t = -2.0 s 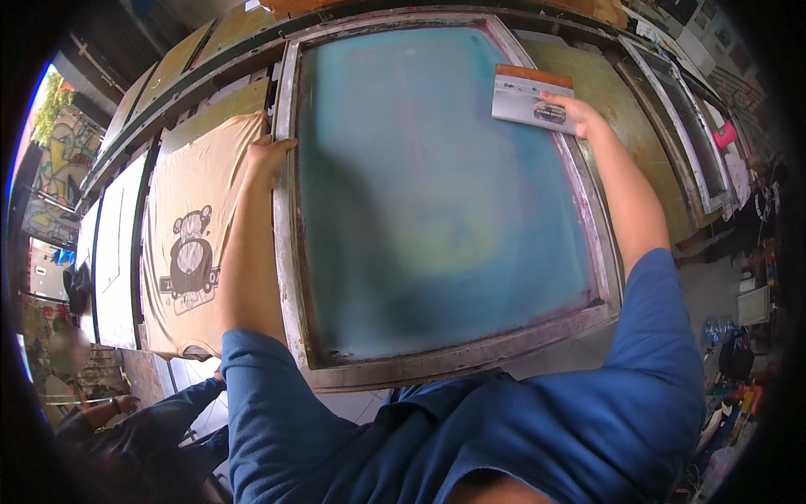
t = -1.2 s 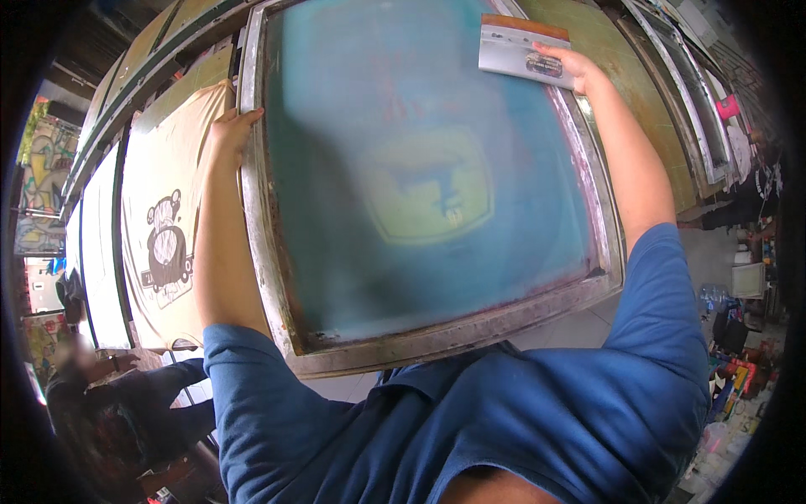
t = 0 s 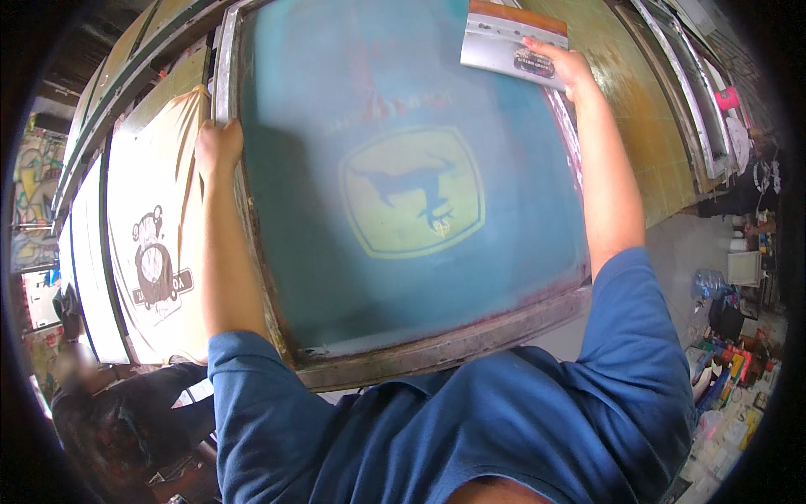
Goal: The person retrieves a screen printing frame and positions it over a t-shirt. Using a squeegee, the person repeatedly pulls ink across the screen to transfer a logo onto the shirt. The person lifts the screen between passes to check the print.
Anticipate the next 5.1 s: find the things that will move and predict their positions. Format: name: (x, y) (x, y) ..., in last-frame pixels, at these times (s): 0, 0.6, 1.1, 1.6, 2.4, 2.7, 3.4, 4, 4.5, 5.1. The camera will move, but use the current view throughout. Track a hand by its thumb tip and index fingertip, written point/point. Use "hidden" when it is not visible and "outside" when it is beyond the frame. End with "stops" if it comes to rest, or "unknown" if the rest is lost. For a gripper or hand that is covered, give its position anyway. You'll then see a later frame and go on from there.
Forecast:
aluminum squeegee with orange blade: (513, 44) (514, 44) (471, 53) (355, 59) (353, 78) (361, 133) (408, 319) (355, 101) (374, 202) (405, 296)
left hand: (239, 117)/(217, 129) (276, 112)/(217, 121) (355, 113)/(311, 45) (319, 88)/(332, 46) (312, 103)/(322, 76) (309, 167)/(327, 125) (368, 350)/(378, 312) (311, 132)/(326, 95) (334, 238)/(344, 196) (377, 336)/(382, 303)
right hand: (525, 43)/(533, 50) (525, 43)/(536, 47) (498, 48)/(495, 54) (386, 69)/(393, 8) (398, 82)/(368, 63) (425, 145)/(387, 114) (457, 325)/(441, 302) (402, 105)/(373, 85) (434, 211)/(402, 183) (446, 313)/(439, 291)

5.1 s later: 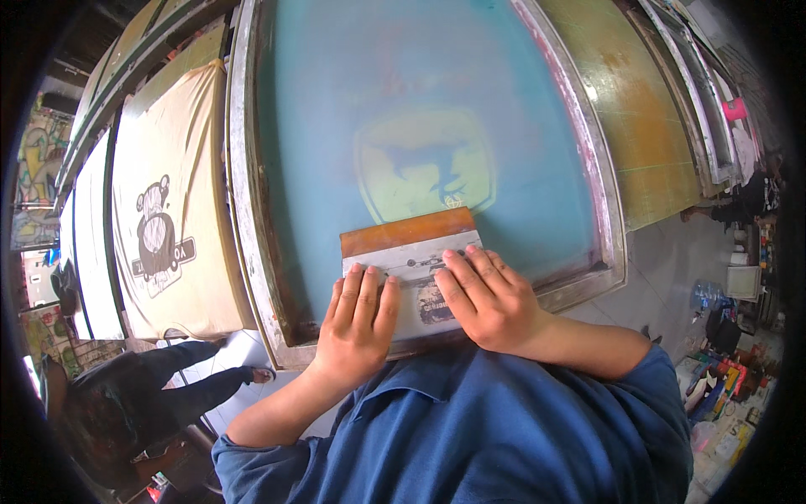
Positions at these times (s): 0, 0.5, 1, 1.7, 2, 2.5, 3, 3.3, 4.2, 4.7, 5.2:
aluminum squeegee with orange blade: (413, 272) (438, 47) (446, 56) (483, 262) (493, 214) (422, 41) (437, 101) (462, 209) (459, 82) (389, 58) (423, 215)
left hand: (382, 314)/(389, 279) (389, 69)/(411, 41) (392, 80)/(416, 52) (441, 298)/(461, 263) (431, 245)/(460, 198) (379, 65)/(396, 34) (396, 123)/(414, 95) (420, 244)/(441, 207) (398, 107)/(428, 62) (350, 76)/(369, 45) (365, 250)/(397, 200)
right hand: (455, 292)/(448, 268) (486, 60)/(457, 34) (493, 71)/(460, 42) (530, 279)/(516, 252) (541, 223)/(516, 190) (465, 52)/(438, 27) (489, 112)/(462, 85) (519, 221)/(496, 196) (520, 93)/(484, 58) (439, 62)/(408, 43) (491, 224)/(454, 187)

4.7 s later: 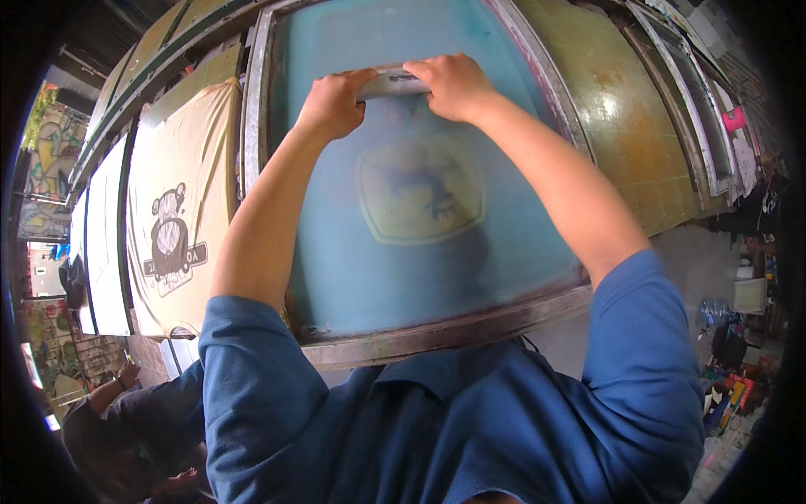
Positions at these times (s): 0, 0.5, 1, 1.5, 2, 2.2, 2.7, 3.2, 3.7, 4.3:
aluminum squeegee with orange blade: (393, 83) (417, 228) (426, 292) (388, 86) (395, 102) (401, 149) (427, 292) (428, 297) (630, 161) (583, 164)
left hand: (357, 99)/(374, 70) (363, 259)/(393, 215) (395, 334)/(406, 296) (345, 114)/(365, 78) (350, 122)/(369, 91) (354, 174)/(375, 136) (387, 330)/(404, 296) (393, 332)/(409, 295) (265, 220)/(228, 219) (276, 229)/(263, 237)
right hand: (439, 87)/(411, 68) (480, 238)/(445, 203) (464, 308)/(458, 286) (447, 91)/(409, 65) (438, 111)/(410, 87) (450, 158)/(420, 131) (470, 306)/(462, 285) (473, 306)/(465, 287) (657, 186)/(635, 167) (612, 176)/(594, 171)

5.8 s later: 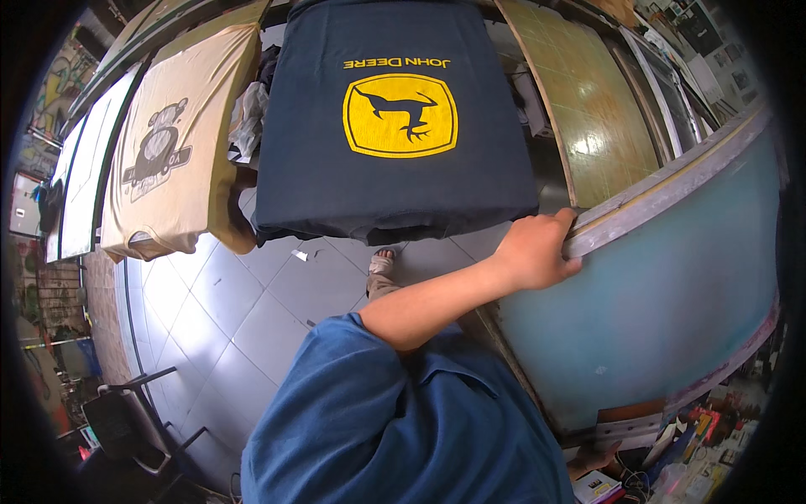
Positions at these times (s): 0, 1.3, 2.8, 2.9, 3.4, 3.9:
metal screen printing frame with blue mesh: (655, 309) (654, 306) (480, 131) (440, 139) (384, 129) (386, 123)
aluminum squeegee with orange blade: (630, 426) (629, 435) (634, 216) (609, 192) (549, 162) (543, 157)
left hand: (570, 263)/(565, 219) (568, 239)/(562, 193) (293, 196)/(271, 206) (262, 198)/(242, 213) (235, 202)/(222, 218) (243, 183)/(230, 207)
right hand: (621, 443)/(621, 433) (608, 440)/(617, 438) (651, 241)/(638, 228) (631, 216)/(617, 207) (573, 175)/(560, 175) (567, 167)/(553, 170)

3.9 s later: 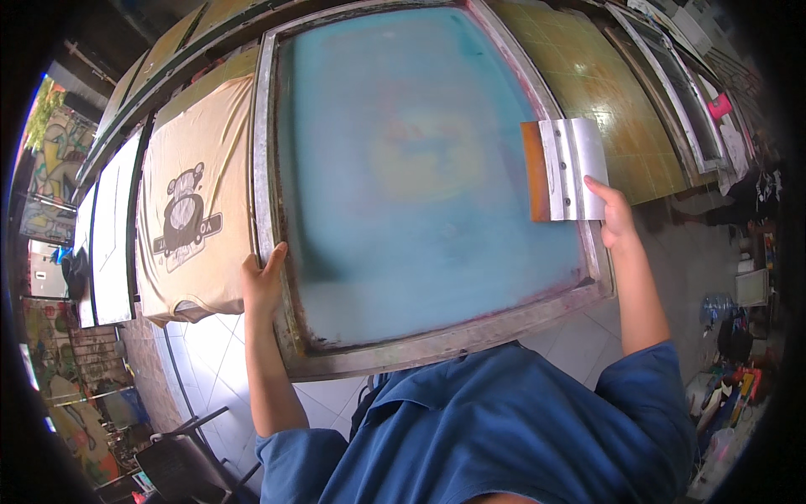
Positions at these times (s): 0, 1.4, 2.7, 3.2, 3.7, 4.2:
metal screen printing frame with blue mesh: (413, 166) (409, 147) (412, 132) (415, 129) (409, 124) (404, 127)
aluminum squeegee with orange blade: (564, 170) (564, 168) (553, 138) (556, 135) (556, 119) (466, 60)
left hand: (282, 244)/(273, 268) (284, 243)/(274, 268) (279, 214)/(272, 237) (282, 206)/(270, 230) (285, 196)/(263, 210) (288, 167)/(252, 157)
right hand: (589, 178)/(575, 181) (586, 174)/(575, 179) (579, 140)/(567, 148) (579, 142)/(569, 147) (575, 129)/(571, 127) (490, 80)/(494, 74)

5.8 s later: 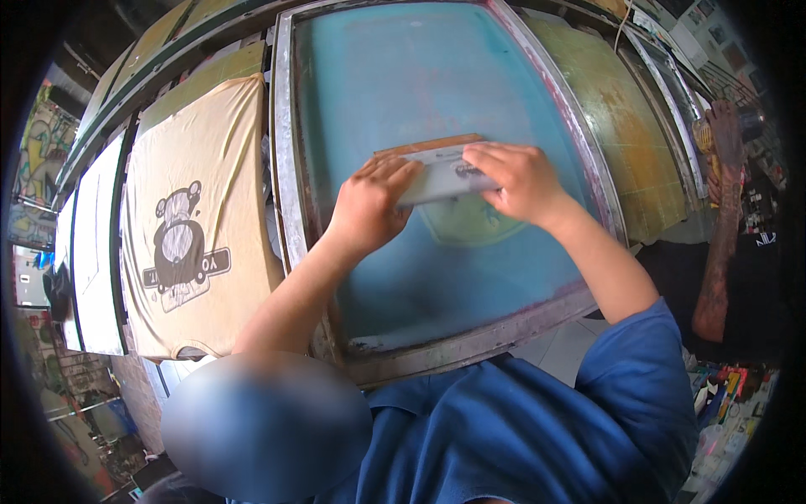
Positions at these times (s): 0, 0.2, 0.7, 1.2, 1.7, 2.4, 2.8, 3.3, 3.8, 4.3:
aluminum squeegee with orange blade: (435, 171) (436, 160) (421, 92) (439, 166) (451, 149) (459, 89) (492, 98) (503, 172) (463, 69) (495, 142)
left hand: (405, 195)/(420, 161) (405, 182)/(420, 147) (389, 112)/(403, 81) (400, 203)/(419, 161) (406, 170)/(422, 133) (432, 99)/(445, 76) (449, 119)/(468, 84) (462, 203)/(489, 163) (434, 80)/(448, 53) (455, 174)/(479, 136)
right hand: (485, 187)/(469, 155) (486, 177)/(469, 142) (457, 103)/(444, 78) (486, 185)/(471, 151) (487, 162)/(475, 127) (489, 99)/(479, 78) (526, 119)/(513, 85) (536, 190)/(533, 162) (495, 81)/(484, 56) (530, 155)/(525, 132)

